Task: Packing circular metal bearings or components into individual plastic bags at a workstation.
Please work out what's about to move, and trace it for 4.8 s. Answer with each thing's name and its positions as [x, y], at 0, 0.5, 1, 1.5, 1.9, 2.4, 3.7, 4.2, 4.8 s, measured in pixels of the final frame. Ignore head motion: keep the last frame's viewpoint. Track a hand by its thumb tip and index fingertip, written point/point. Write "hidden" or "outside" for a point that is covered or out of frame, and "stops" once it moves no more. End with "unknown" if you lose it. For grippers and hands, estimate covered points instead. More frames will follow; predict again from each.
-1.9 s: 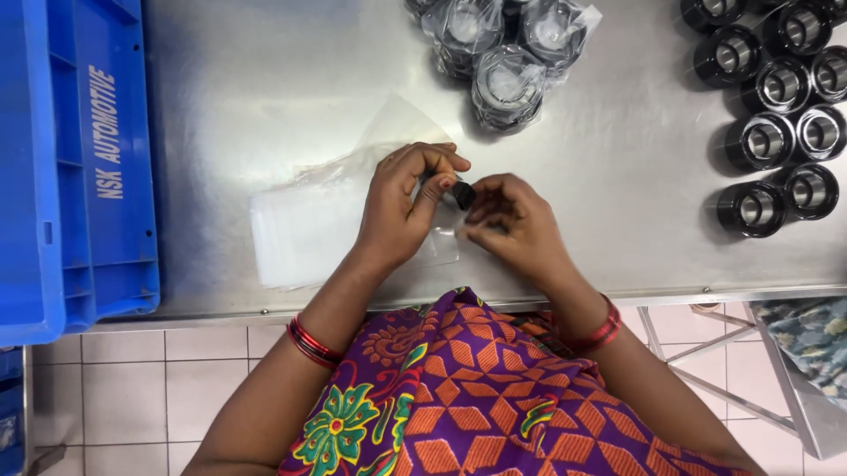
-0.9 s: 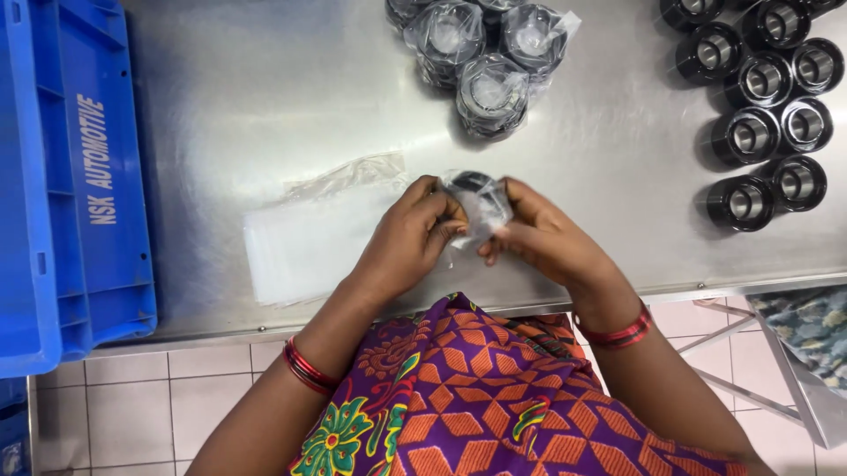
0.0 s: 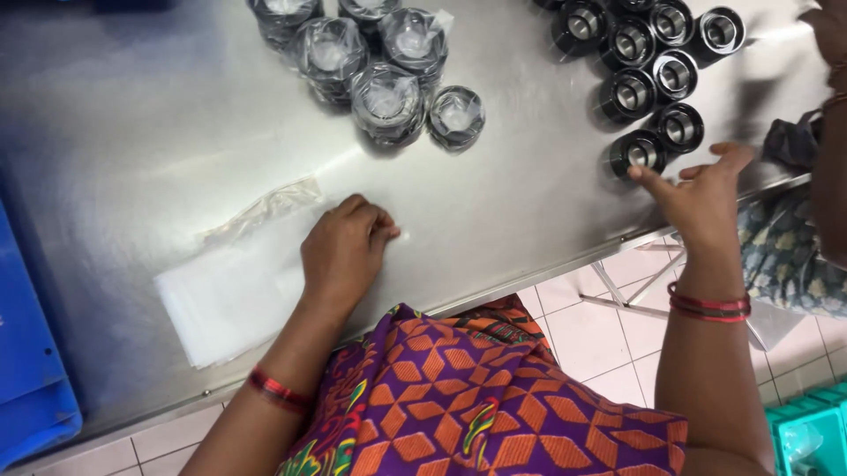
black metal bearing ring: [638, 155] [496, 199] [416, 234] [401, 209] [382, 213] [408, 211] [467, 95] stops
black metal bearing ring: [679, 128] [679, 128] [679, 128] [679, 128] [679, 128] [679, 128] [679, 128] [588, 156] [352, 225]
clear plastic bag: [381, 225] [387, 208] [387, 229] [375, 226] [370, 227] [419, 237] [467, 95] stops
clear plastic bag: hidden hidden hidden hidden hidden hidden [386, 227] [397, 197] [383, 226]
left hand: [397, 233]/[389, 227] [408, 232]/[404, 226] [392, 238]/[388, 230] [375, 229]/[373, 229] [372, 226]/[372, 215] [391, 212]/[385, 207] [398, 259]/[400, 243] [409, 204]/[408, 204] [387, 215]/[382, 214]
right hand: [628, 167]/[706, 142] [512, 210]/[545, 136] [458, 243]/[436, 182] [420, 243]/[410, 204] [387, 234]/[388, 204] [403, 280]/[388, 194] [608, 127]/[654, 85] [568, 185]/[598, 135] [426, 222]/[418, 178]

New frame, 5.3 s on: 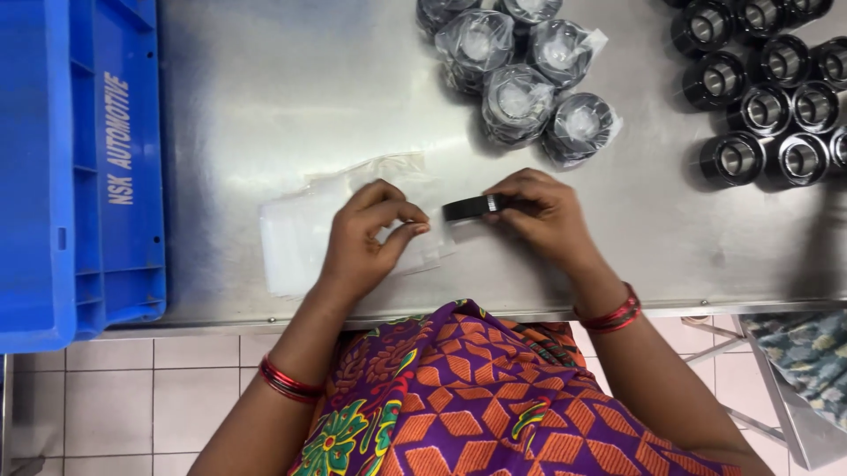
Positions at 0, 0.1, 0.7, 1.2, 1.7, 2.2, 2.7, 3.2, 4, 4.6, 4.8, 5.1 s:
black metal bearing ring: [472, 208] [488, 202] [466, 217] [432, 214] [483, 199] [513, 223] [582, 131] [581, 121] stops
black metal bearing ring: [733, 159] [733, 159] [733, 159] [733, 159] [733, 159] [733, 159] [733, 159] [660, 205] [496, 238] [469, 231] [494, 211] [484, 184]
clear plastic bag: [423, 231] [422, 233] [423, 226] [426, 217] [508, 227] [512, 231] [579, 132] [581, 121] stops
clear plastic bag: hidden hidden hidden hidden hidden hidden hidden [471, 213] [461, 236] [457, 236] [490, 214] [470, 194]
left hand: [425, 228]/[423, 221] [428, 228]/[426, 222] [437, 220]/[435, 216] [433, 206]/[430, 203] [504, 180]/[497, 177] [490, 243]/[492, 231] [429, 250]/[439, 236] [481, 217]/[474, 216] [469, 235]/[470, 225] [466, 226]/[460, 222] [467, 192]/[460, 192] [462, 163]/[461, 163]
right hand: [504, 217]/[491, 196] [521, 212]/[507, 192] [500, 223]/[485, 200] [460, 247]/[478, 155] [457, 227]/[480, 158] [526, 221]/[504, 207] [606, 178]/[590, 139] [634, 240]/[666, 180] [493, 248]/[507, 218] [485, 251]/[500, 181] [499, 261]/[512, 169] [471, 239]/[483, 173]

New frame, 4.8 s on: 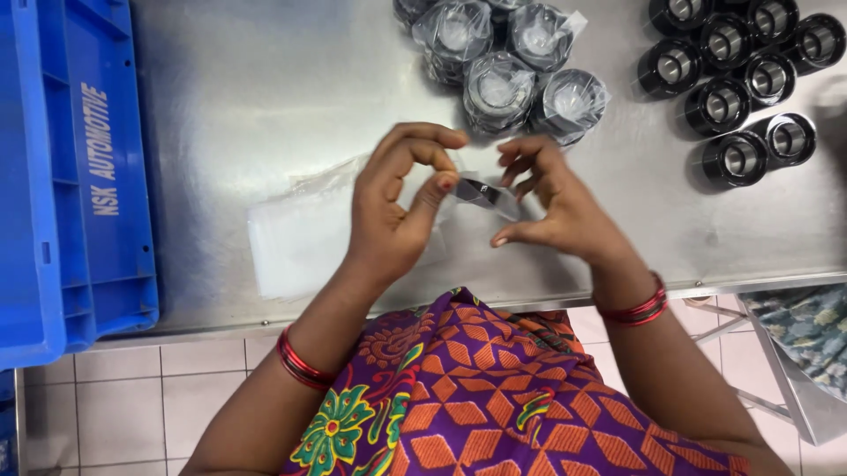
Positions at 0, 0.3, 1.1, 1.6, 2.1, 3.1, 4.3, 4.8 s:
black metal bearing ring: [482, 194] [472, 168] [437, 191] [439, 203] [462, 203] [458, 172] [373, 109] [373, 109]
black metal bearing ring: [735, 159] [735, 159] [735, 159] [735, 159] [735, 159] [735, 159] [479, 228] [416, 211]
clear plastic bag: [479, 198] [459, 180] [463, 202] [464, 213] [481, 210] [456, 172] [373, 109] [373, 109]
clear plastic bag: hidden hidden hidden hidden hidden hidden [432, 210] [388, 206]
left hand: [454, 176]/[447, 176] [448, 146]/[448, 147] [422, 175]/[429, 174] [417, 179]/[421, 187] [429, 190]/[430, 198] [441, 262]/[451, 248] [433, 222]/[432, 215] [397, 190]/[392, 191]
right hand: [490, 246]/[500, 153] [462, 226]/[472, 159] [486, 220]/[500, 177] [458, 233]/[467, 172] [454, 216]/[449, 189] [494, 224]/[488, 180] [489, 247]/[489, 169] [443, 233]/[447, 188]

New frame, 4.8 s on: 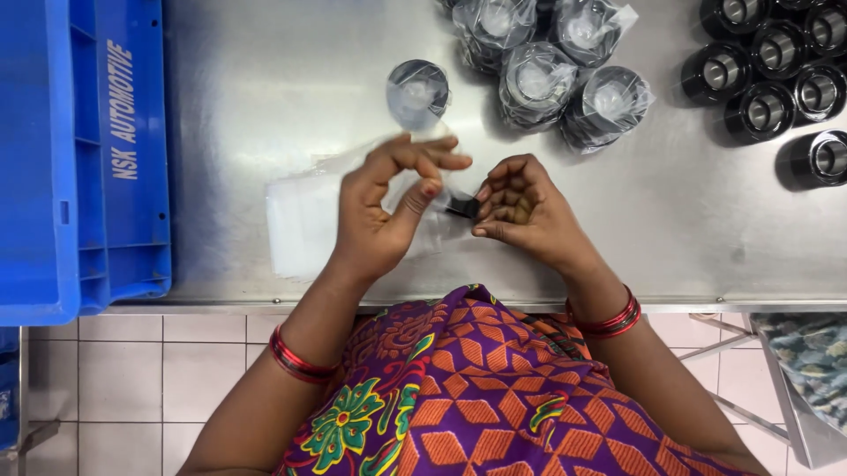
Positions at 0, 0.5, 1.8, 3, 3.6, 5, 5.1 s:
black metal bearing ring: [458, 205] [434, 199] [502, 203] [488, 192] [415, 90] [408, 93] [408, 93]
black metal bearing ring: [823, 160] [823, 160] [823, 160] [823, 160] [823, 160] [586, 219] [553, 216]
clear plastic bag: [434, 198] [415, 211] [455, 203] [492, 204] [416, 90] [408, 93] [408, 93]
left hand: [445, 183]/[439, 182] [410, 184]/[400, 182] [457, 203]/[456, 196] [482, 238]/[479, 225] [405, 228]/[405, 203] [473, 214]/[472, 209] [472, 218]/[470, 211]
right hand: [480, 230]/[487, 184] [435, 196]/[471, 161] [527, 212]/[527, 184] [482, 202]/[492, 187] [432, 101]/[428, 84] [577, 251]/[594, 171] [553, 247]/[553, 171]

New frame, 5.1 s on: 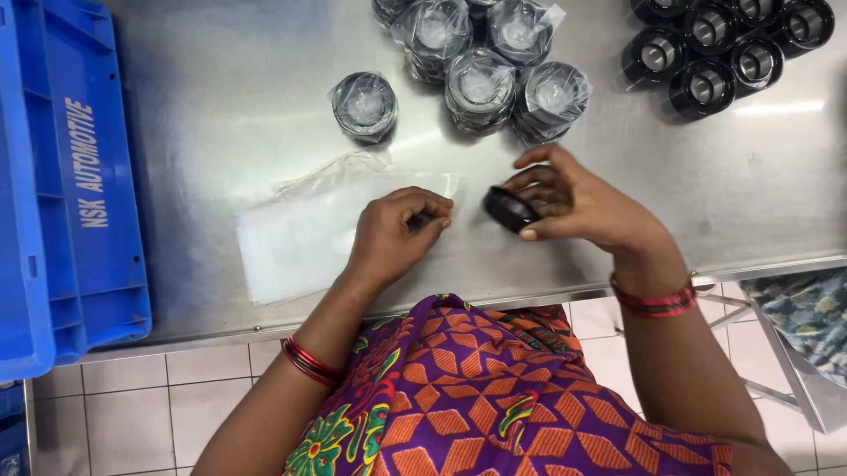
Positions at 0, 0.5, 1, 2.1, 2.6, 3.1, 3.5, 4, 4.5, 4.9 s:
black metal bearing ring: [556, 93] [556, 93] [556, 93] [556, 93] [556, 93] [556, 93] [556, 93] [556, 93] [541, 111] [506, 63]
black metal bearing ring: [511, 210] [496, 209] [426, 219] [445, 210] [429, 210] [414, 209] [360, 109] [356, 118] [407, 108] [368, 42]
clear plastic bag: [556, 93] [556, 93] [556, 93] [556, 93] [556, 93] [556, 93] [556, 93] [556, 93] [541, 111] [506, 63]
clear plastic bag: [434, 198] [432, 203] [411, 224] [433, 218] [472, 228] [423, 219] [364, 108] [359, 118] [408, 109] [368, 43]
stack of bagged bearings: [482, 87] [482, 87] [482, 87] [482, 87] [482, 87] [482, 87] [482, 87] [482, 87] [472, 111] [436, 57]
stack of bagged bearings: [520, 30] [520, 30] [520, 30] [520, 30] [520, 30] [520, 30] [520, 30] [520, 30] [519, 46] outside
stack of bagged bearings: [435, 36] [435, 36] [435, 36] [435, 36] [435, 36] [435, 36] [435, 36] [435, 36] [436, 43] outside
left hand: [444, 221]/[441, 215] [438, 223]/[437, 218] [422, 211]/[416, 213] [416, 201]/[419, 182] [437, 204]/[433, 201] [410, 232]/[405, 213] [377, 214]/[354, 169] [388, 166]/[328, 70] [457, 167]/[377, 39] [422, 104]/outside
right hand: [525, 239]/[518, 164] [517, 232]/[503, 168] [467, 225]/[461, 188] [426, 215]/[427, 191] [426, 230]/[420, 184] [434, 204]/[418, 199] [363, 139]/[372, 97] [525, 180]/[606, 42] [504, 176]/[588, 24] [464, 133]/outside

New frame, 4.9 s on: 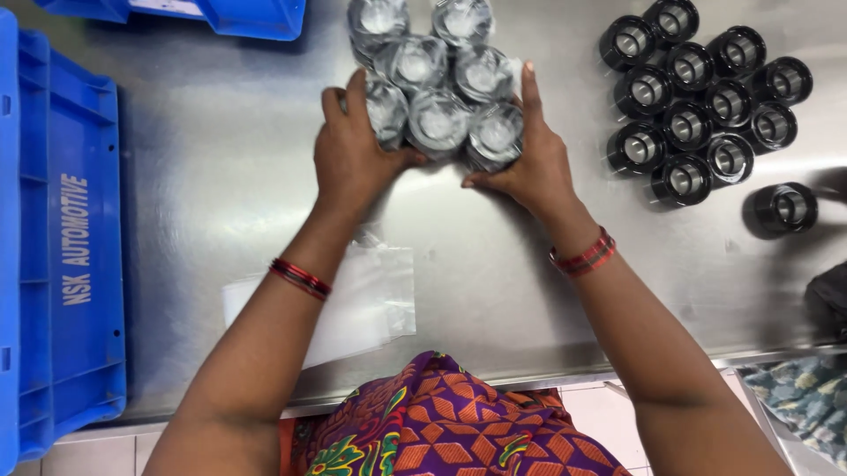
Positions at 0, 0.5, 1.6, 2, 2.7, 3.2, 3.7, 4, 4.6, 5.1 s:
black metal bearing ring: [499, 132] [477, 94] stops
black metal bearing ring: [379, 108] [362, 81] stops
black metal bearing ring: [637, 147] [637, 147] [480, 267] [512, 258] [389, 265] [406, 250] [494, 253] [438, 263] [415, 268] [441, 251]
clear plastic bag: [499, 132] [477, 94] stops
clear plastic bag: [379, 108] [362, 81] stops
clear plastic bag: hidden [359, 235] [419, 245] [442, 258] [419, 231] [348, 221] [416, 259] [415, 269] [429, 276] [451, 252]
stack of bagged bearings: [438, 124] [420, 95] stops
stack of bagged bearings: [483, 75] [470, 38] hidden hidden hidden hidden hidden hidden hidden hidden
stack of bagged bearings: [412, 66] [412, 27] hidden hidden hidden hidden hidden hidden hidden hidden
left hand: [423, 162]/[358, 70] [365, 225]/[350, 203] [440, 274]/[439, 268] [453, 269]/[449, 269] [425, 221]/[422, 224] [361, 227]/[350, 228] [420, 259]/[415, 254] [422, 256]/[422, 250] [422, 254]/[421, 249] [429, 275]/[425, 257]
right hand: [460, 189]/[537, 66] [559, 147]/[605, 92] [486, 287]/[477, 215] [522, 277]/[522, 209] [473, 287]/[463, 227] [394, 251]/[421, 210] [495, 259]/[492, 216] [450, 262]/[459, 222] [414, 281]/[415, 218] [449, 250]/[445, 247]

